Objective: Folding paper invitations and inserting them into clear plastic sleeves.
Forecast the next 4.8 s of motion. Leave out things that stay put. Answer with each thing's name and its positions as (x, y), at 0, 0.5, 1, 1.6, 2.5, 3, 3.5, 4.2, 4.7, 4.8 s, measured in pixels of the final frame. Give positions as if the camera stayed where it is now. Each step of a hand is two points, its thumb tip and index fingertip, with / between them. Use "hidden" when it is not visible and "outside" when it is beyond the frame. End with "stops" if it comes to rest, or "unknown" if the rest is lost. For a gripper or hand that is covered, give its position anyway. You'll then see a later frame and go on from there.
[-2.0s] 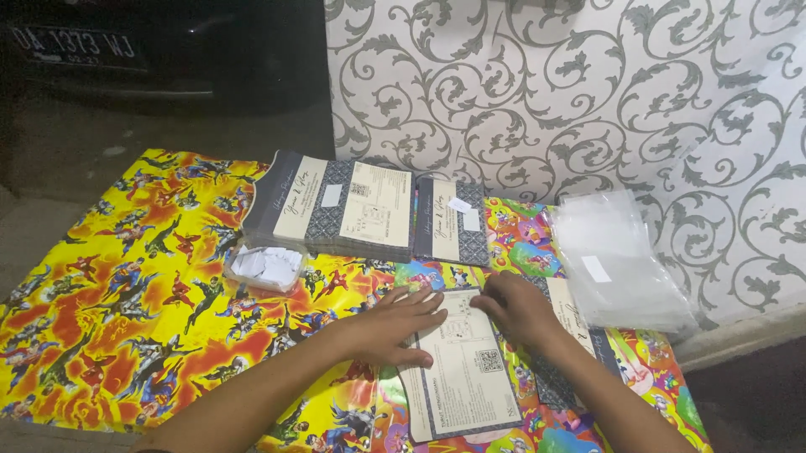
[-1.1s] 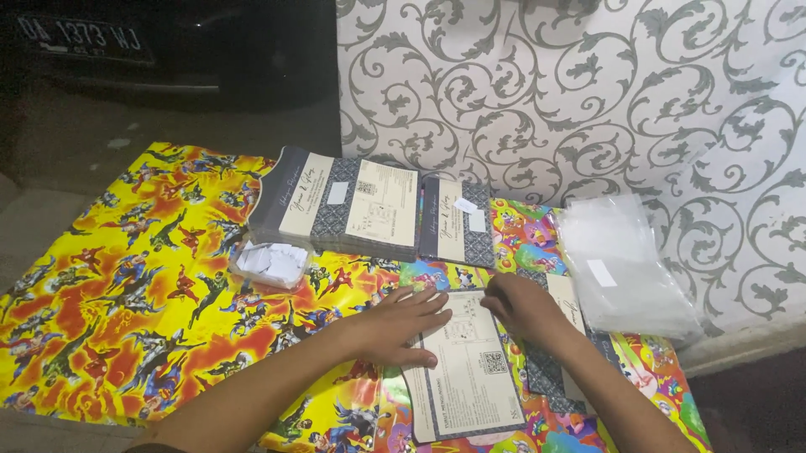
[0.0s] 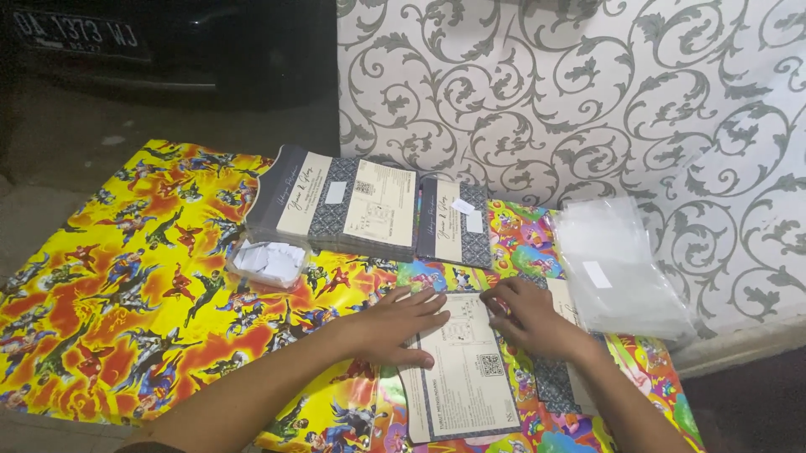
left hand: (437, 363)/(452, 317) (433, 362)/(449, 314) (434, 363)/(449, 314) (433, 360)/(448, 310) (431, 355)/(447, 311) (432, 350)/(445, 315) (436, 348)/(446, 313) stops
right hand: (487, 316)/(484, 303) (490, 327)/(483, 306) (496, 332)/(484, 307) (485, 316)/(477, 305) (481, 317)/(481, 312) (489, 323)/(478, 309) (482, 318)/(477, 302) (490, 316)/(476, 298) (485, 301)/(475, 284) (488, 309)/(475, 290)

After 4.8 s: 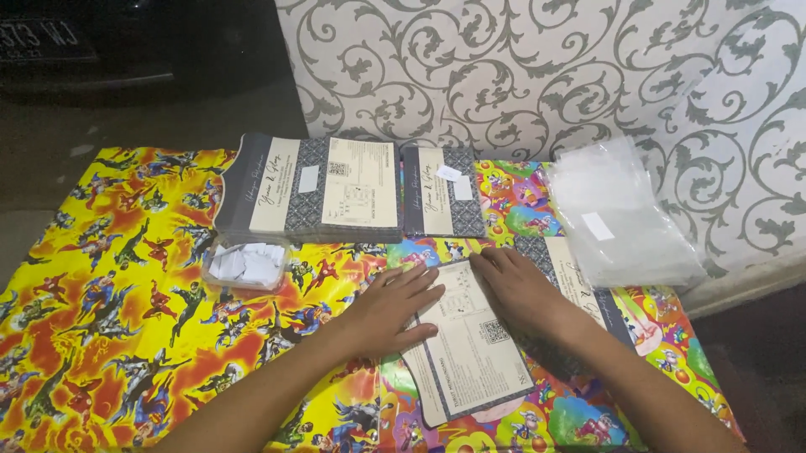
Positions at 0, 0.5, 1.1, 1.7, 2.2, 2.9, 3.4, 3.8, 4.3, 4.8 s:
right hand: (486, 282)/(470, 263) (473, 271)/(478, 266) (469, 271)/(476, 263) (485, 318)/(477, 271) (482, 323)/(478, 273) (484, 296)/(478, 275) (474, 270)/(475, 264) (492, 298)/(477, 272) (487, 290)/(477, 267) (494, 287)/(476, 270)

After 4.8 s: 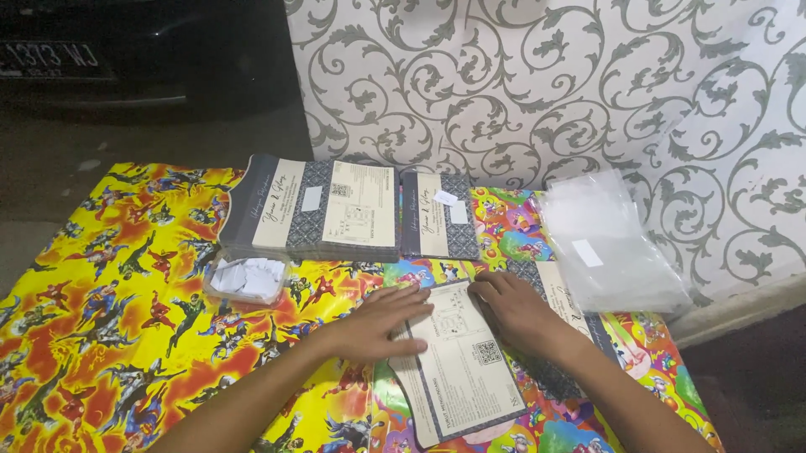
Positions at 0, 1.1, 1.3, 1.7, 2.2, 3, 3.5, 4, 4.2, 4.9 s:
right hand: (486, 306)/(469, 289) (480, 308)/(469, 291) (474, 299)/(469, 287) (479, 306)/(469, 290) (475, 308)/(469, 290) (478, 308)/(469, 288) (470, 296)/(469, 286) (469, 291)/(468, 285) (469, 291)/(469, 287) (467, 285)/(468, 279)

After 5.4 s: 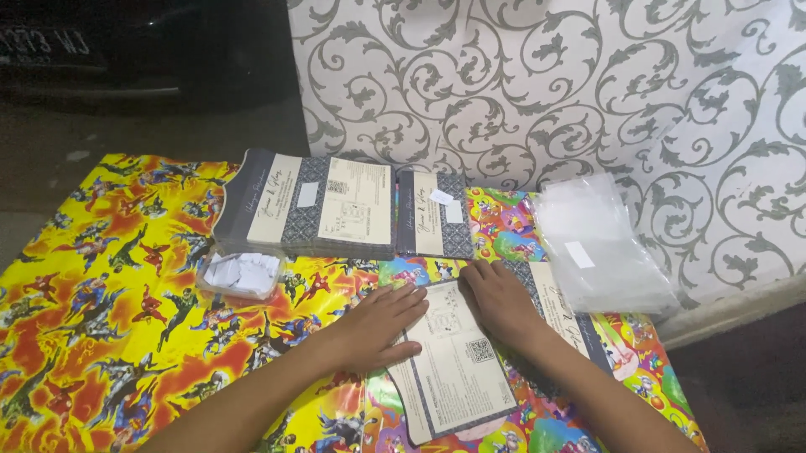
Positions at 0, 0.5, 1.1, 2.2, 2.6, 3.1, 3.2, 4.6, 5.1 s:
left hand: (421, 348)/(429, 305) (421, 349)/(427, 306) (421, 348)/(427, 306) (420, 348)/(427, 305) (420, 348)/(428, 306) (420, 349)/(428, 305) (420, 350)/(428, 305) (414, 329)/(414, 292) (404, 311)/(399, 276)
right hand: (462, 283)/(463, 279) (460, 281)/(462, 276) (463, 282)/(462, 278) (461, 285)/(461, 281) (503, 335)/(463, 286) (494, 321)/(468, 290) (494, 319)/(465, 285) (472, 313)/(461, 283) (471, 304)/(457, 281)

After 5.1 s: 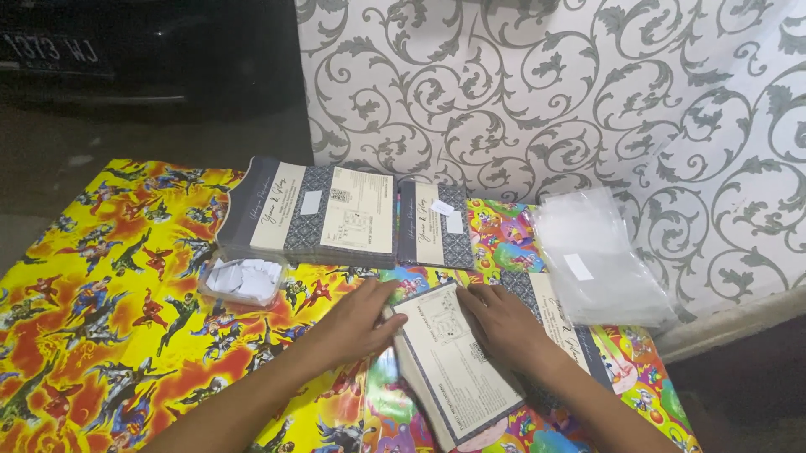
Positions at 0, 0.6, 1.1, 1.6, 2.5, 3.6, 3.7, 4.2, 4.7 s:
cream and navy folded invitation card: (453, 362) (441, 378) (458, 369) (461, 372) (458, 372) (456, 372) (456, 372) (458, 373) (464, 369)
left hand: (405, 320)/(401, 286) (424, 360)/(419, 306) (423, 369)/(427, 314) stops
right hand: (471, 315)/(458, 292) (451, 339)/(464, 339) (443, 357)/(445, 329) (459, 318)/(453, 290) (429, 381)/(425, 363) (438, 350)/(441, 357) (418, 379)/(421, 364) (448, 337)/(441, 314) (471, 317)/(464, 282)

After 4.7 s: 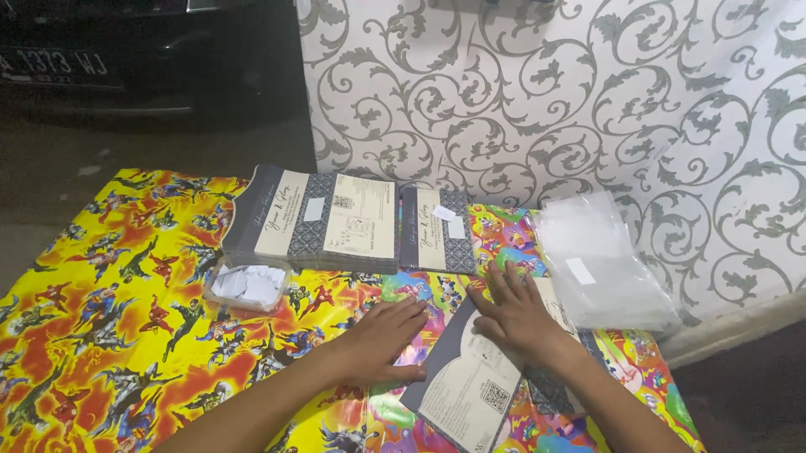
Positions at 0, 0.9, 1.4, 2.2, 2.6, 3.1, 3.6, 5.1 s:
cream and navy folded invitation card: (467, 372) (468, 358) (438, 373) (413, 383) (424, 338) stops
left hand: (427, 375)/(429, 319) (419, 360)/(428, 312) (390, 324)/(408, 316) (429, 389)/(437, 330) (427, 402)/(448, 364) (421, 402)/(432, 382) (417, 395)/(415, 386) (412, 408)/(421, 380)
right hand: (474, 321)/(466, 286) (472, 321)/(481, 302) (453, 350)/(463, 335) (450, 418)/(449, 379) (444, 361)/(452, 349) (468, 320)/(466, 315) (475, 344)/(471, 313) (465, 323)/(486, 313)

